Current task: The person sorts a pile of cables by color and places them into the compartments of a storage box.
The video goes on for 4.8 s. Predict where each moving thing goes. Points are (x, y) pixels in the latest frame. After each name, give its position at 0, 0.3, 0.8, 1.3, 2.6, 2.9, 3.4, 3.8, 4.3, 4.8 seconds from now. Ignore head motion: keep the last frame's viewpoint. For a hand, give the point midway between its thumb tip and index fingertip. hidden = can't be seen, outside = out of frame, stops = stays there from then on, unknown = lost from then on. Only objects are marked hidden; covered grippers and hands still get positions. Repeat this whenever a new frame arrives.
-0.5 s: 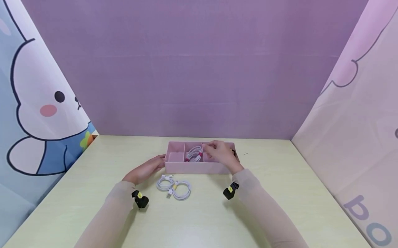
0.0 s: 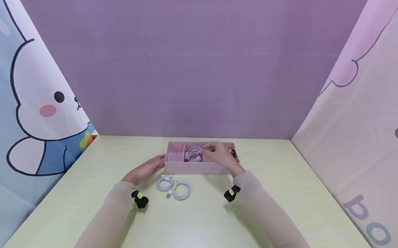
right hand: (200, 151) (197, 156) (197, 160) (196, 164) (190, 180) (189, 181) (185, 184) stops

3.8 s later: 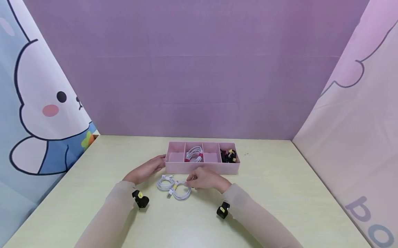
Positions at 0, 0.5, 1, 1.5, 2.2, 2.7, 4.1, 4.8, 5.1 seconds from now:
coiled white cable with yellow tie: (182, 191) (181, 191) (182, 192) (183, 191) (183, 190) (185, 187) (188, 175) (191, 169) (193, 166)
right hand: (185, 185) (184, 187) (186, 187) (185, 185) (186, 182) (186, 179) (190, 168) (193, 163) (195, 160)

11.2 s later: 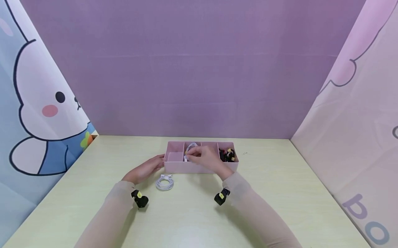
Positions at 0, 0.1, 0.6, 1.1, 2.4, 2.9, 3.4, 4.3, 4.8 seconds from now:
small coiled white cable: (165, 183) (165, 183) (165, 183) (165, 183) (164, 183) (163, 185) (170, 189) stops
right hand: (185, 158) (184, 160) (179, 167) (174, 176) (170, 184) (169, 185) (174, 187) stops

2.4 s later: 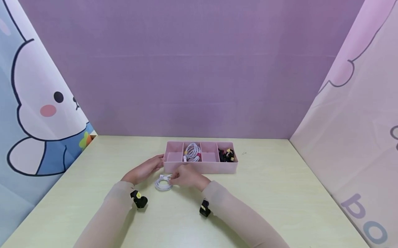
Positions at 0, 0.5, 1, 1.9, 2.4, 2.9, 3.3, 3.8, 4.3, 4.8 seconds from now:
small coiled white cable: (164, 183) (162, 186) (169, 189) (170, 189) (170, 188) (170, 187) (173, 184) (174, 182) (176, 180) (179, 174)
right hand: (169, 184) (168, 186) (174, 187) (173, 186) (173, 185) (173, 183) (175, 180) (176, 178) (177, 176) (181, 171)

